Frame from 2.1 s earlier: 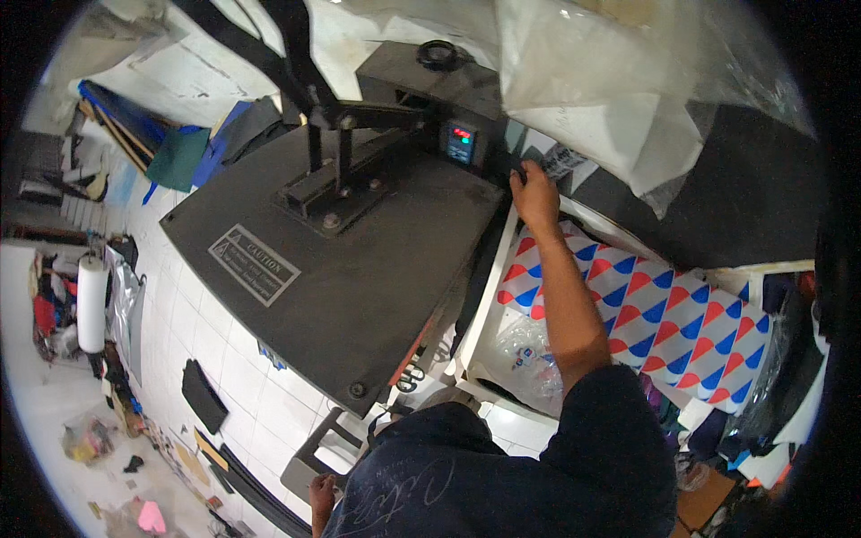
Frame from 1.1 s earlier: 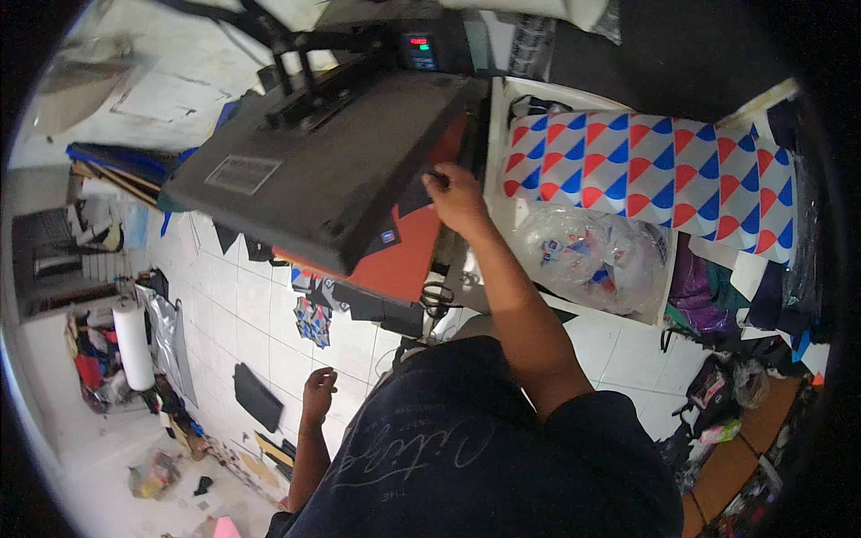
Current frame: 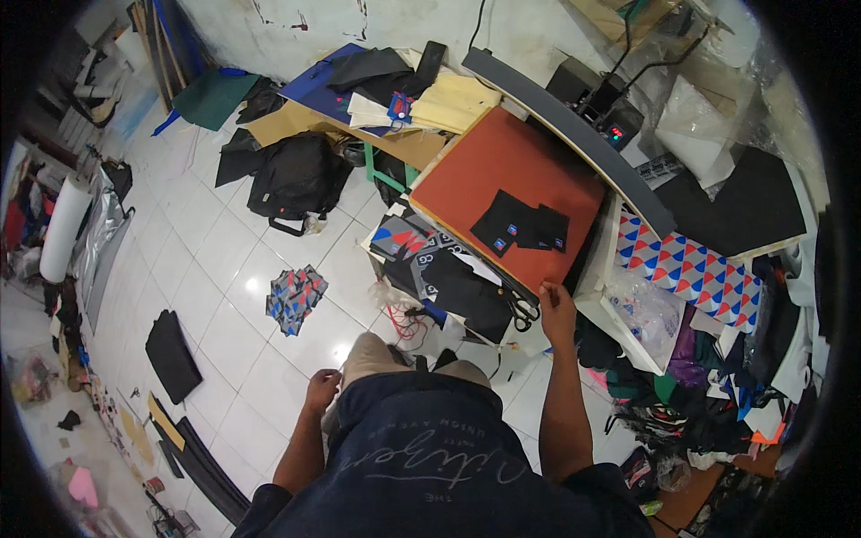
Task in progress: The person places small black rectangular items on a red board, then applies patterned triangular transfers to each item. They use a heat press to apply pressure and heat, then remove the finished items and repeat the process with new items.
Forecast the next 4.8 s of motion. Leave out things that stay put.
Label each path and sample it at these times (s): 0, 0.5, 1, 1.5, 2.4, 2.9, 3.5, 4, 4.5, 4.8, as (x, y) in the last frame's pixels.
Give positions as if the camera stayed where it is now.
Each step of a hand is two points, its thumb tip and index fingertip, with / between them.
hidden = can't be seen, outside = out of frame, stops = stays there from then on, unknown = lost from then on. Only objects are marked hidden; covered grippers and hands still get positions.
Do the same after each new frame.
left hand: (338, 373)/(337, 373) (282, 343)/(284, 347) (230, 272)/(233, 279) (335, 140)/(337, 146) (520, 142)/(527, 148) (520, 130)/(523, 133) (527, 135)/(533, 143) (540, 153)/(540, 165) (548, 157)/(549, 170) (553, 167)/(557, 178)
right hand: (542, 289)/(544, 287) (491, 251)/(494, 252) (403, 185)/(407, 186) (347, 192)/(357, 194) (299, 234)/(304, 246) (296, 236)/(302, 248) (287, 232)/(294, 243) (286, 233)/(291, 246) (289, 242)/(294, 249) (286, 245)/(286, 253)

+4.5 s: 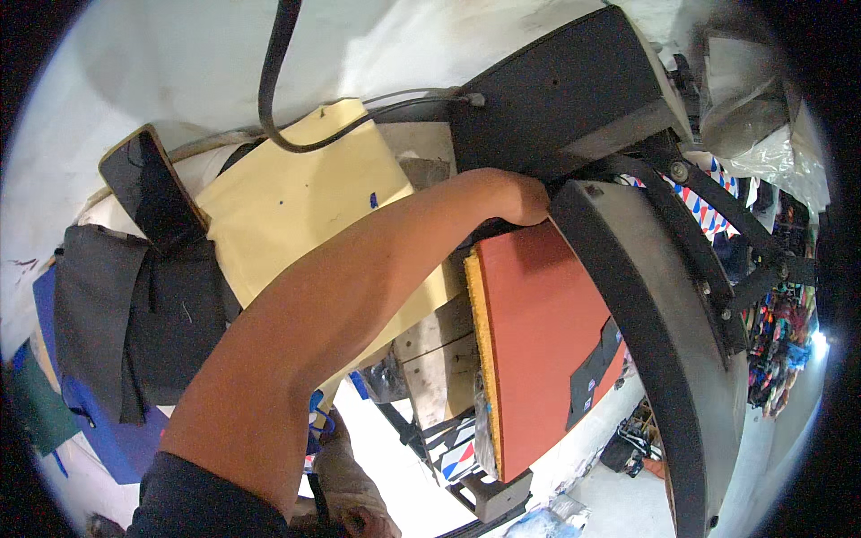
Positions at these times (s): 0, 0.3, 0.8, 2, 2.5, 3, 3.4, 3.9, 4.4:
black fabric patch with blue logo: hidden hidden hidden hidden hidden outside outside outside (533, 465)
black fabric patch with blue logo: hidden hidden hidden (473, 243) (399, 279) outside outside outside outside
left hand: (546, 212)/(536, 213) (559, 223)/(548, 214) (549, 208)/(551, 204) (488, 193)/(476, 188) (462, 211)/(441, 194) outside/(404, 536) outside outside outside/(462, 526)
right hand: (345, 516)/(350, 509) (346, 518)/(350, 516) (343, 518)/(350, 515) (355, 513)/(361, 511) (360, 500)/(364, 492) (383, 501)/(372, 487) outside/(402, 537) outside (537, 463)/(535, 457)

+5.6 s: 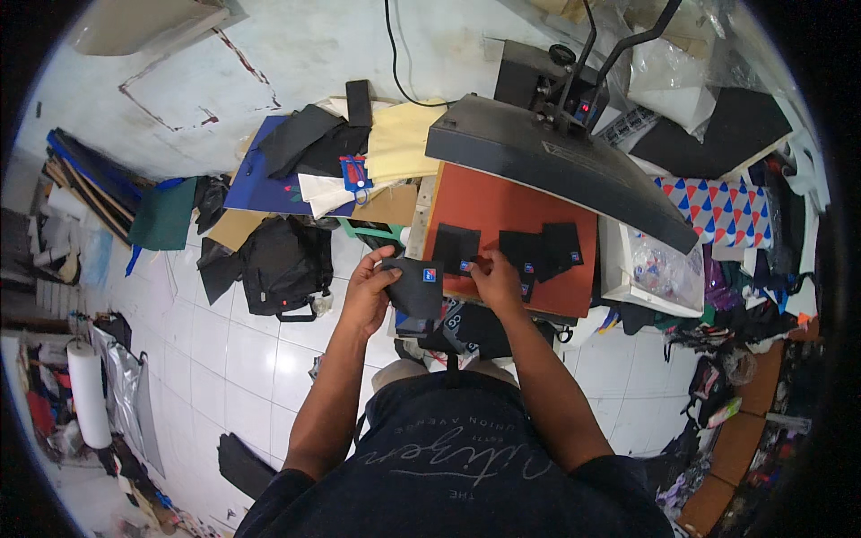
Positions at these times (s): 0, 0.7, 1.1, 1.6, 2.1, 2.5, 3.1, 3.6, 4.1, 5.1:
black fabric patch with blue logo: (561, 243) (561, 243) (561, 243) (561, 243) (562, 238) (564, 240) (575, 235) (520, 206) (525, 208) (535, 212)
black fabric patch with blue logo: (542, 257) (542, 257) (542, 257) (542, 257) (542, 257) (542, 257) (542, 257) (542, 257) (542, 257) (569, 230)
black fabric patch with blue logo: (522, 288) (522, 288) (522, 288) (522, 288) (522, 288) (513, 285) (511, 284) stops
black fabric patch with blue logo: (456, 249) (458, 245) (472, 192) (474, 196) stops
black fabric patch with blue logo: (414, 286) (438, 279) (457, 247) stops
left hand: (397, 273)/(393, 249) (418, 277)/(412, 252) (465, 302)/(460, 267) (463, 302)/(463, 266) (456, 291)/(461, 272) (503, 292)/(490, 268) (504, 279)/(489, 260) (452, 365)/(446, 357) (449, 372)/(443, 365) (502, 278)/(482, 258)
right hand: (473, 265)/(484, 256) (461, 281)/(463, 280) (491, 200)/(500, 202) (492, 203)/(500, 204) (563, 233)/(576, 221) (556, 256)/(578, 243) (574, 240)/(576, 232) (525, 202)/(528, 198) (533, 212)/(548, 209) (573, 228)/(581, 221)

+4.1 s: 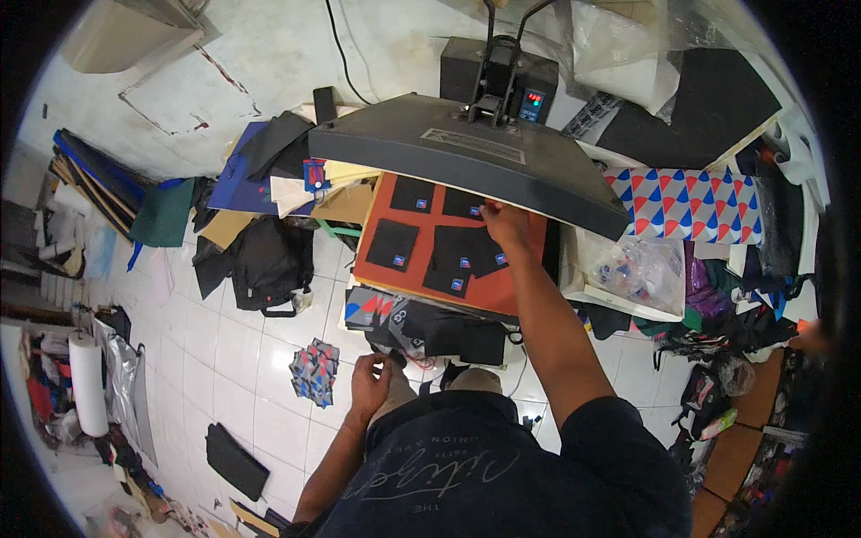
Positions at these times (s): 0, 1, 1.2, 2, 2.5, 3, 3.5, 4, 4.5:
black fabric patch with blue logo: (486, 250) (515, 225) (508, 221) (514, 218) stops
black fabric patch with blue logo: (452, 246) (452, 246) (452, 246) (453, 245) (458, 242) (499, 273) stops
black fabric patch with blue logo: (445, 280) (450, 282) (448, 283) (445, 279) (444, 275) (449, 269) (444, 259) stops
left hand: (388, 366)/(384, 359) (443, 275)/(423, 254) (440, 276)/(421, 255) (440, 278)/(422, 259) (439, 283)/(420, 265) (437, 274)/(428, 266) (431, 262)/(423, 260) (427, 253)/(412, 242) (415, 223)/(412, 203)
right hand: (481, 209)/(498, 205) (526, 224)/(536, 218) (520, 209)/(534, 202) (461, 252)/(487, 234) (464, 253)/(478, 247) (512, 281)/(528, 268) (516, 277)/(525, 263) (519, 280)/(531, 268) (512, 411)/(520, 406)

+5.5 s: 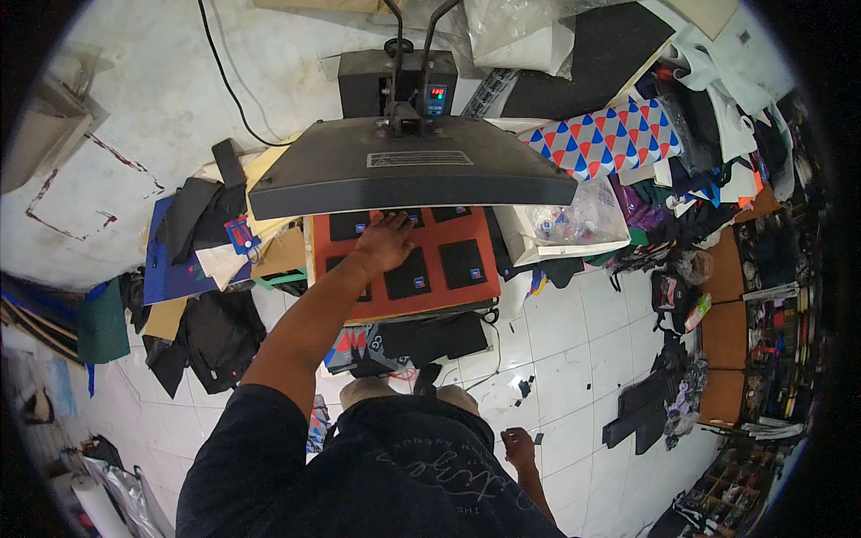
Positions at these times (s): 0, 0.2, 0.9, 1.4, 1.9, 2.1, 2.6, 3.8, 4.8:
left hand: (411, 242)/(410, 222) (422, 237)/(416, 215) (460, 230)/(457, 204) (388, 209)/(380, 198) (343, 226)/(335, 211) (343, 222)/(335, 208) (346, 286)/(343, 265) (295, 347)/(288, 341) (322, 460)/(318, 461)
right hand: (503, 434)/(508, 435) (513, 422)/(518, 420) (518, 443)/(522, 441) (533, 430)/(535, 426) (550, 410)/(551, 411) (552, 401)/(552, 402) (533, 400)/(535, 401) (520, 397)/(523, 397) (384, 315)/(396, 288)

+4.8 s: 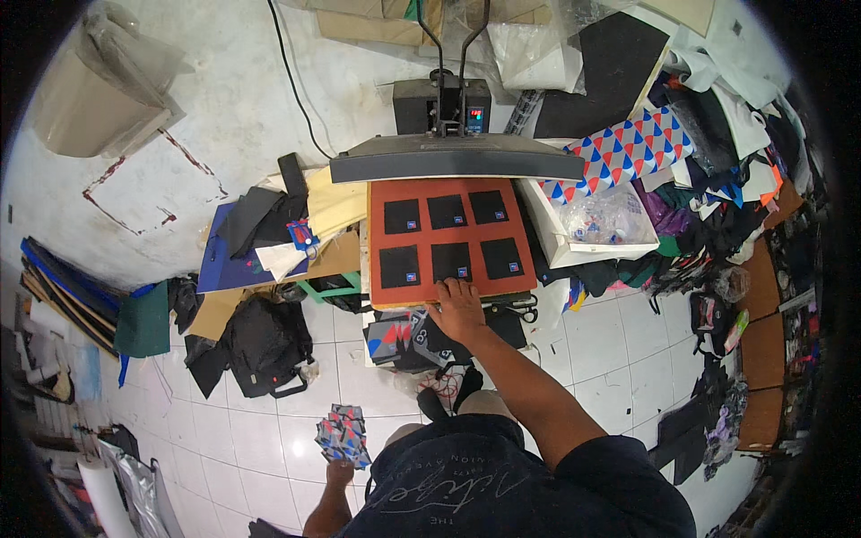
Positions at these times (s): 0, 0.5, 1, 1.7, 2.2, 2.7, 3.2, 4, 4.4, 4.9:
left hand: (353, 464)/(348, 465) (350, 430)/(349, 431) (350, 438)/(347, 438) (423, 297)/(412, 281) (452, 252)/(439, 238) (448, 253)/(442, 239) (438, 247)/(435, 228) (425, 485)/(419, 483) (410, 434)/(402, 436) (411, 418)/(400, 418)
right hand: (430, 306)/(441, 281) (471, 296)/(483, 275) (480, 295)/(493, 279) (515, 251)/(520, 234) (478, 236)/(472, 221) (479, 229)/(480, 223) (541, 216)/(541, 209) (603, 249)/(610, 232) (600, 245)/(608, 233) (593, 248)/(601, 234)

